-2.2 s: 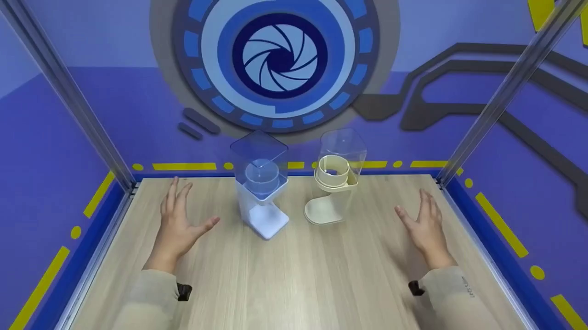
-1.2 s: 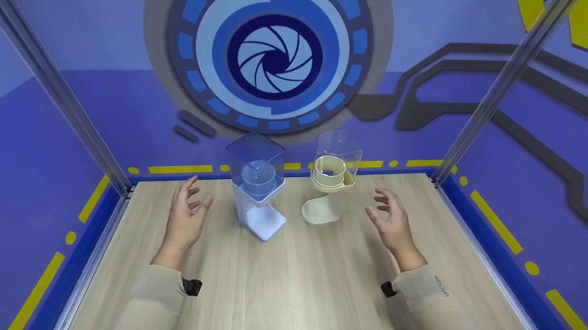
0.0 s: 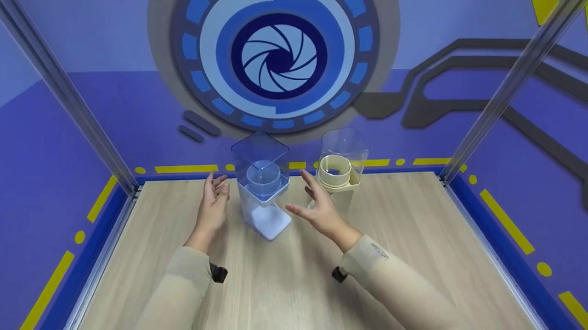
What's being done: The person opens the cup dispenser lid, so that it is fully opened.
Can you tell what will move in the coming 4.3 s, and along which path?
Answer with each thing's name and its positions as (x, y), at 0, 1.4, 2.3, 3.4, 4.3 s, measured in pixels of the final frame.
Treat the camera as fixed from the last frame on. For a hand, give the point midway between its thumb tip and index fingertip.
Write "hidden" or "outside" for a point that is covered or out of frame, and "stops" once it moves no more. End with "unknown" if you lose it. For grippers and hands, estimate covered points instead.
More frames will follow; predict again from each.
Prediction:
light blue cup dispenser base: (264, 204) (261, 205) (266, 217) (272, 232) (275, 240)
blue-tinted transparent square lid: (261, 164) (260, 164) (263, 177) (268, 195) (272, 204)
left hand: (225, 180) (241, 175) (244, 201) (255, 214) (269, 223)
right hand: (297, 189) (271, 163) (276, 179) (282, 194) (286, 199)

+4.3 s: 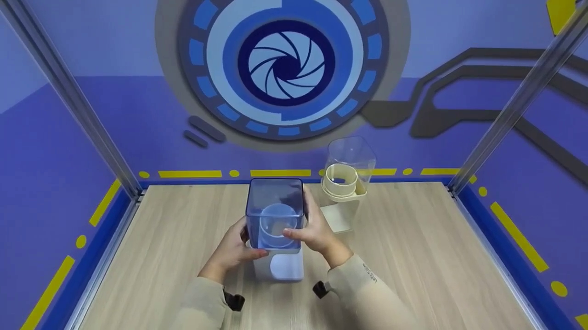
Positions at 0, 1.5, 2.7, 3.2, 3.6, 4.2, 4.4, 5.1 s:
blue-tinted transparent square lid: (276, 214) (276, 212) (277, 213) (273, 214) (274, 213) (274, 212) (274, 211) (286, 181)
right hand: (290, 209) (291, 208) (292, 213) (289, 211) (294, 199) (292, 202) (294, 201) (308, 179)

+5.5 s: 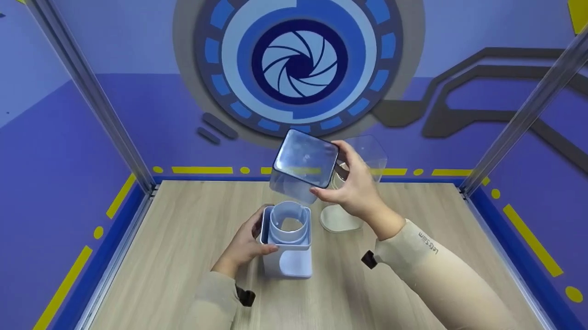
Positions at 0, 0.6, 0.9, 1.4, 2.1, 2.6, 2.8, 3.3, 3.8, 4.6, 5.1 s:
blue-tinted transparent square lid: (303, 166) (300, 162) (294, 169) (291, 179) (290, 189) stops
left hand: (280, 227) (279, 227) (279, 227) (278, 228) (278, 229) (278, 229) (280, 229) (278, 229) (274, 221) (306, 216) (335, 201)
right hand: (322, 170) (316, 169) (309, 172) (305, 183) (307, 194) (312, 197) (313, 199) (316, 210) (341, 225) (374, 218) (385, 195)

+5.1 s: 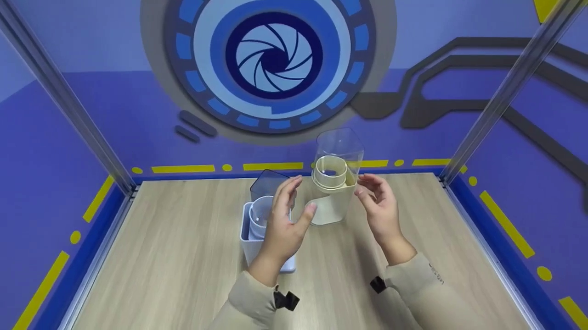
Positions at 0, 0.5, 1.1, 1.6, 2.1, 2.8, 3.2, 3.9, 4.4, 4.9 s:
cream cup dispenser base: (332, 192) (335, 190) (336, 191) (340, 196) (345, 214) (350, 217) (351, 217) (353, 217) (362, 221) (364, 221)
clear rounded lid: (338, 156) (339, 156) (340, 156) (342, 162) (351, 178) (357, 182) (359, 182) (359, 181) (372, 185) (375, 186)
left hand: (312, 194) (331, 174) (327, 165) (331, 172) (327, 184) (342, 187) (343, 189) (342, 191) (345, 195) (354, 203)
right hand: (364, 186) (367, 156) (360, 151) (363, 152) (363, 157) (365, 160) (380, 158) (379, 169) (383, 166) (390, 164)

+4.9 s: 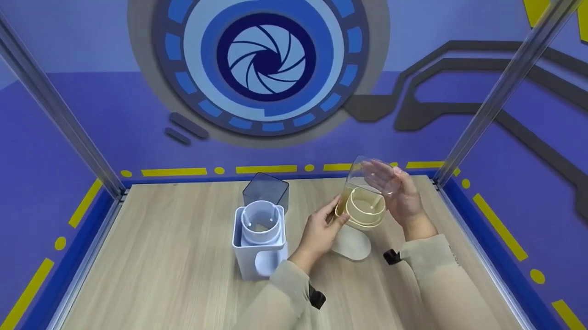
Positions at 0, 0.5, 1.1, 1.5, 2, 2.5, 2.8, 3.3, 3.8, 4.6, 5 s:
cream cup dispenser base: (358, 225) (358, 225) (358, 229) (357, 235) (355, 242) stops
clear rounded lid: (369, 190) (370, 189) (370, 196) (369, 204) (367, 208) stops
left hand: (348, 207) (347, 208) (347, 215) (349, 222) (351, 231) stops
right hand: (384, 167) (387, 189) (381, 195) (380, 201) stops

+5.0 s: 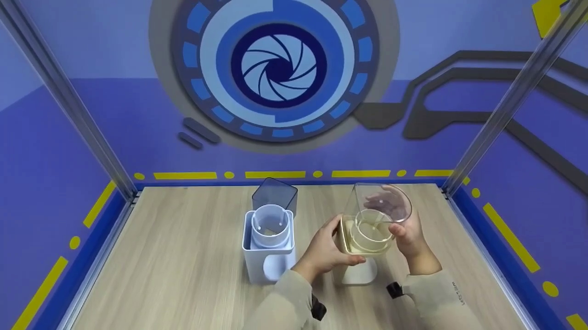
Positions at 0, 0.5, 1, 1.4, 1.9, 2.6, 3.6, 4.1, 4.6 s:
clear rounded lid: (379, 215) (378, 214) (379, 213) (379, 214) (377, 210) (402, 190) (411, 176) (387, 185) (370, 196)
right hand: (387, 207) (385, 205) (386, 206) (386, 205) (389, 201) (420, 185) (429, 172) (399, 185) (380, 196)

